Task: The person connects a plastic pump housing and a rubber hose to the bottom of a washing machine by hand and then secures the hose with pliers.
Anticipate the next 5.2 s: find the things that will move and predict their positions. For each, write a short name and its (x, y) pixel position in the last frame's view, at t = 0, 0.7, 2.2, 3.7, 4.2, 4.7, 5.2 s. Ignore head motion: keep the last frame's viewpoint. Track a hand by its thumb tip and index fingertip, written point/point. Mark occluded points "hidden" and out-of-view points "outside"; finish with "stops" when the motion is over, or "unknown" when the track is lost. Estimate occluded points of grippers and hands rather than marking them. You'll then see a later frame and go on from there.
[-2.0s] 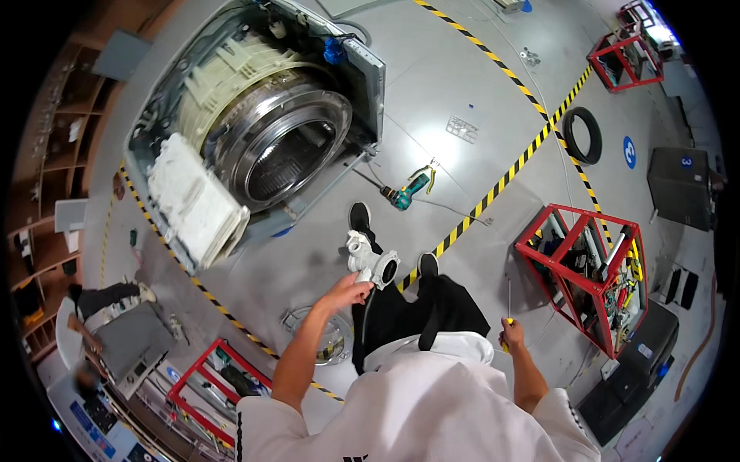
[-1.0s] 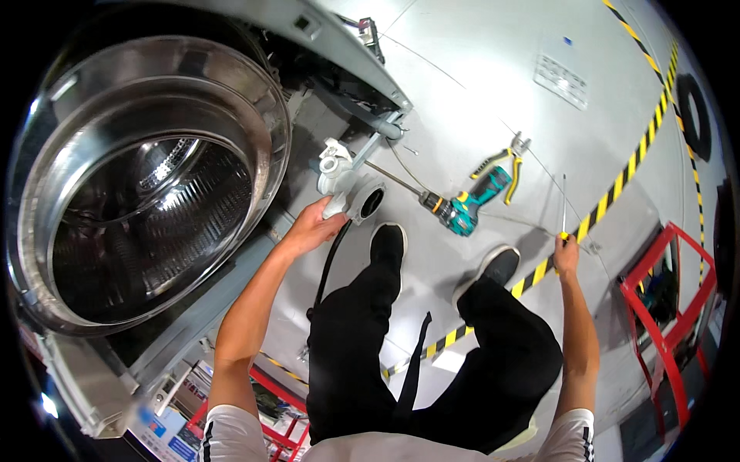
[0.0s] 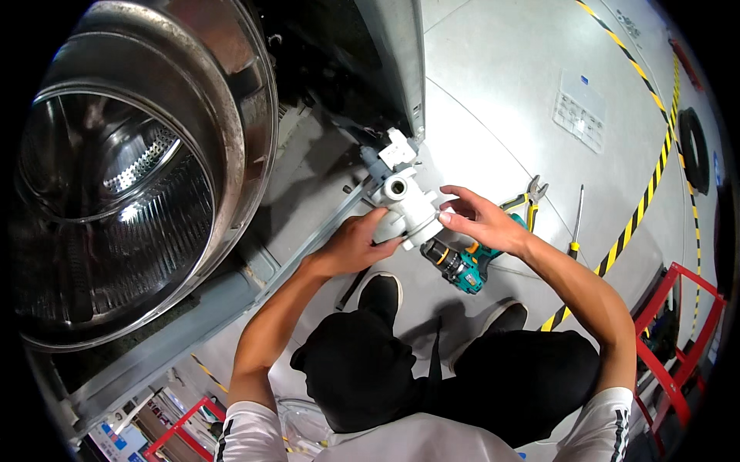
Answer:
white and grey plastic pump housing with thin black hose: (405, 196) (464, 214) (459, 228) (435, 219) (415, 216) stops
grey hose with rubber elbow: (389, 157) (389, 157) (300, 143) hidden (300, 210) stops
left hand: (395, 243)/(395, 212) (388, 217)/(396, 204) (318, 173)/(328, 159) (362, 134)/(366, 125) (364, 137)/(367, 123) (361, 139)/(368, 129) (369, 145)/(376, 133)
right hand: (445, 216)/(443, 196) (467, 234)/(460, 213) (464, 244)/(459, 215) (447, 245)/(446, 206) (418, 235)/(425, 202) stops

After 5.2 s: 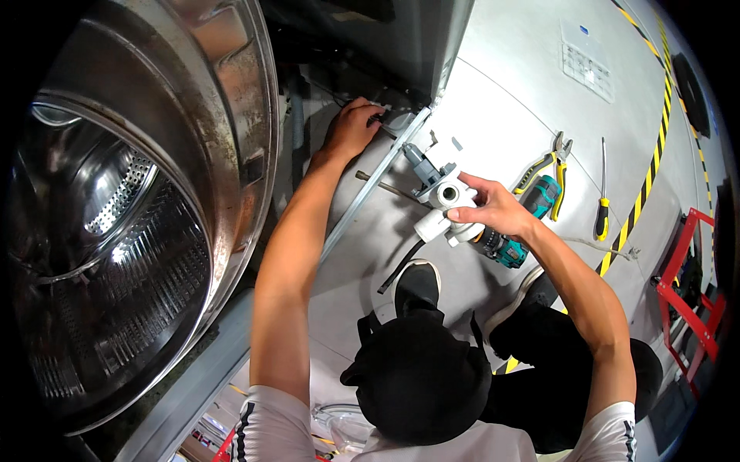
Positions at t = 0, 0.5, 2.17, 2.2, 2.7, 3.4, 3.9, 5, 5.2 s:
white and grey plastic pump housing with thin black hose: (444, 194) (435, 186) (412, 172) (413, 173) (441, 185) (446, 201) (432, 207) (448, 180) (450, 178)
black-sleeved wires with connectors: (377, 119) (376, 112) (343, 98) (345, 98) (347, 101) (348, 98) (354, 100) (358, 102) (359, 105)
left hand: (377, 123)/(382, 109) (377, 116)/(378, 109) (347, 96)/(344, 88) (346, 96)/(344, 88) (349, 96)/(346, 89) (348, 94)/(348, 89) (353, 95)/(352, 88) (356, 98)/(355, 90) (359, 103)/(357, 92)
right hand: (451, 214)/(449, 177) (444, 208)/(444, 172) (444, 211)/(431, 133) (446, 212)/(431, 134) (463, 221)/(438, 164) (466, 230)/(439, 186) (458, 232)/(436, 184) (475, 193)/(458, 180) (479, 189)/(460, 174)

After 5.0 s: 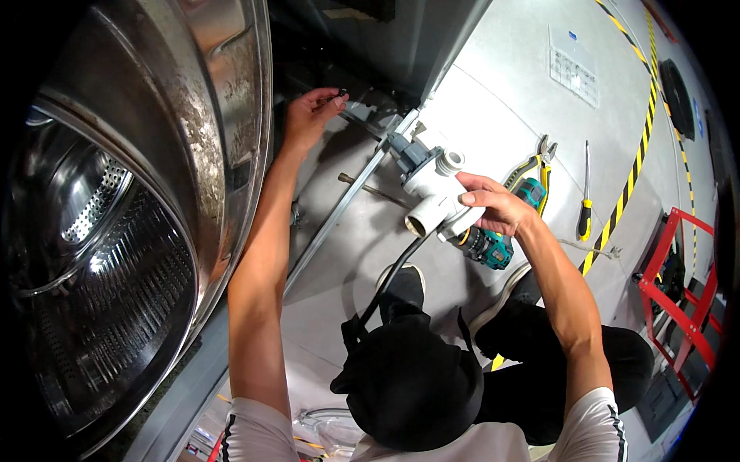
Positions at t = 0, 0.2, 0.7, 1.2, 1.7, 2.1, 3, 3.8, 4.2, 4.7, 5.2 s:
white and grey plastic pump housing with thin black hose: (435, 184) (437, 181) (447, 189) (450, 190) (442, 194) (477, 203) (532, 199) (492, 219) (471, 213) (453, 200) (490, 210)
black-sleeved wires with connectors: (342, 103) (343, 106) (338, 112) (353, 119) (355, 113) (356, 118) (354, 121) hidden hidden hidden hidden
small silver screw: hidden hidden hidden hidden (413, 161) (413, 161) (413, 161) hidden hidden hidden (496, 107)
left hand: (341, 99)/(339, 91) (344, 104)/(341, 93) (335, 118)/(335, 98) (348, 119)/(349, 106) (353, 112)/(349, 107) (353, 116)/(356, 109) (352, 124)/(355, 108) (390, 136)/(395, 128) (415, 172)/(423, 165) (425, 150)/(427, 143) (514, 100)/(512, 84)
right hand: (462, 197)/(443, 184) (466, 193)/(446, 177) (467, 200)/(458, 185) (468, 200)/(468, 179) (445, 212)/(491, 191) (493, 214)/(502, 193) (547, 223)/(517, 202) (524, 228)/(497, 193) (505, 221)/(479, 184) (485, 201)/(462, 179) (501, 205)/(473, 183)

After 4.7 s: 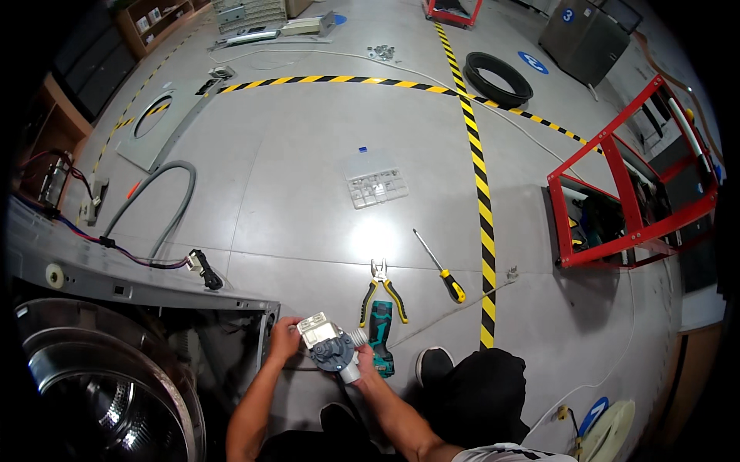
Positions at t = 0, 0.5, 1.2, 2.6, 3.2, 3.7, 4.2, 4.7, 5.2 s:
white and grey plastic pump housing with thin black hose: (332, 349) (354, 343) (368, 338) (344, 352) (338, 339) (326, 359) (321, 358) (308, 359) (275, 351)
black-sleeved wires with connectors: hidden hidden hidden hidden (234, 322) (250, 322) (236, 323) stops
small silver screw: hidden (301, 288) (313, 313) (352, 273) stops
left hand: (301, 326)/(301, 319) (294, 286)/(296, 271) (312, 307)/(308, 304) (297, 359)/(294, 358) (246, 346)/(242, 340) (254, 328)/(250, 318) (233, 313)/(229, 310) stops
right hand: (356, 336)/(331, 332) (364, 333)/(327, 335) (375, 333)/(348, 333) (362, 327)/(329, 324) (350, 332)/(318, 335) (346, 354)/(316, 348) (338, 350)/(312, 344) (331, 344)/(304, 333) (294, 350)/(295, 326)

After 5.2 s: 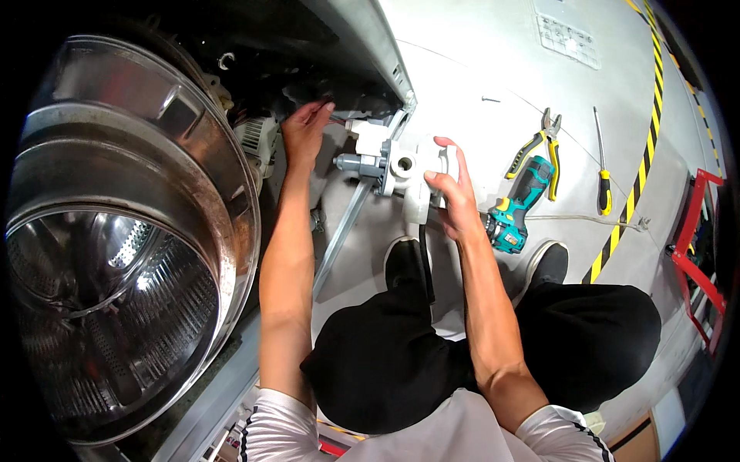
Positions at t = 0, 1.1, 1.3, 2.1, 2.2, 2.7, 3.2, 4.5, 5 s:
white and grey plastic pump housing with thin black hose: (395, 166) (396, 159) (408, 174) (431, 184) (431, 185) (410, 161) (402, 148) (391, 141) (385, 139)
left hand: (330, 106)/(326, 99) (325, 111)/(325, 106) (325, 108)/(325, 103) (340, 114)/(340, 104) (343, 115)/(342, 105) (335, 115)/(334, 107) (337, 121)/(338, 113) (330, 114)/(332, 105) (328, 115)/(330, 106)
right hand: (430, 174)/(435, 141) (434, 151)/(413, 141) (447, 164)/(409, 147) (461, 180)/(427, 173) (460, 181)/(428, 174) (443, 166)/(435, 142) (434, 152)/(436, 128) (424, 137)/(420, 117) (416, 136)/(418, 114)

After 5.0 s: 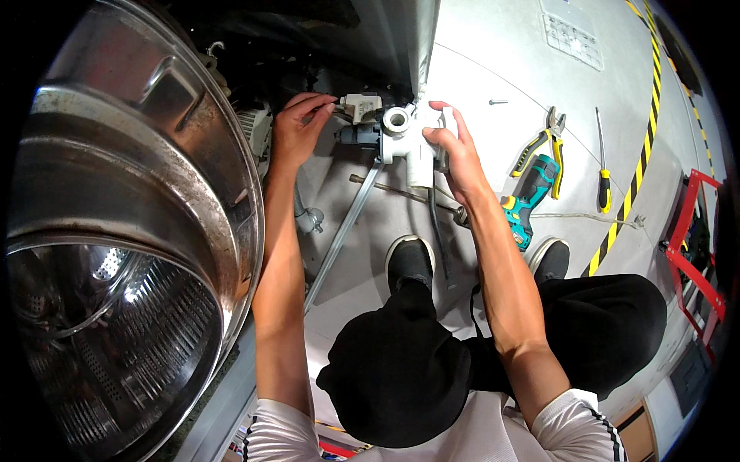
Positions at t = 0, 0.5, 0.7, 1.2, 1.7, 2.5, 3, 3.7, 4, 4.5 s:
white and grey plastic pump housing with thin black hose: (394, 134) (394, 137) (393, 136) (396, 134) (400, 130) (413, 130) stops
black-sleeved wires with connectors: (339, 105) (337, 104) (340, 102) (341, 103) (341, 95) (349, 111) (344, 113) (351, 104) (357, 103) (358, 103)
left hand: (331, 107)/(332, 97) (330, 105)/(332, 97) (332, 103)/(334, 93) (333, 105)/(333, 94) (333, 98)/(332, 89) (363, 129)/(364, 109) (336, 120)/(336, 104) (346, 105)/(344, 93) (351, 105)/(350, 95) (350, 105)/(352, 94)
right hand: (429, 132)/(428, 108) (428, 135)/(428, 123) (428, 134)/(428, 121) (432, 131)/(431, 118) (437, 127)/(433, 109) (446, 127)/(443, 118) (452, 129)/(442, 119) stops

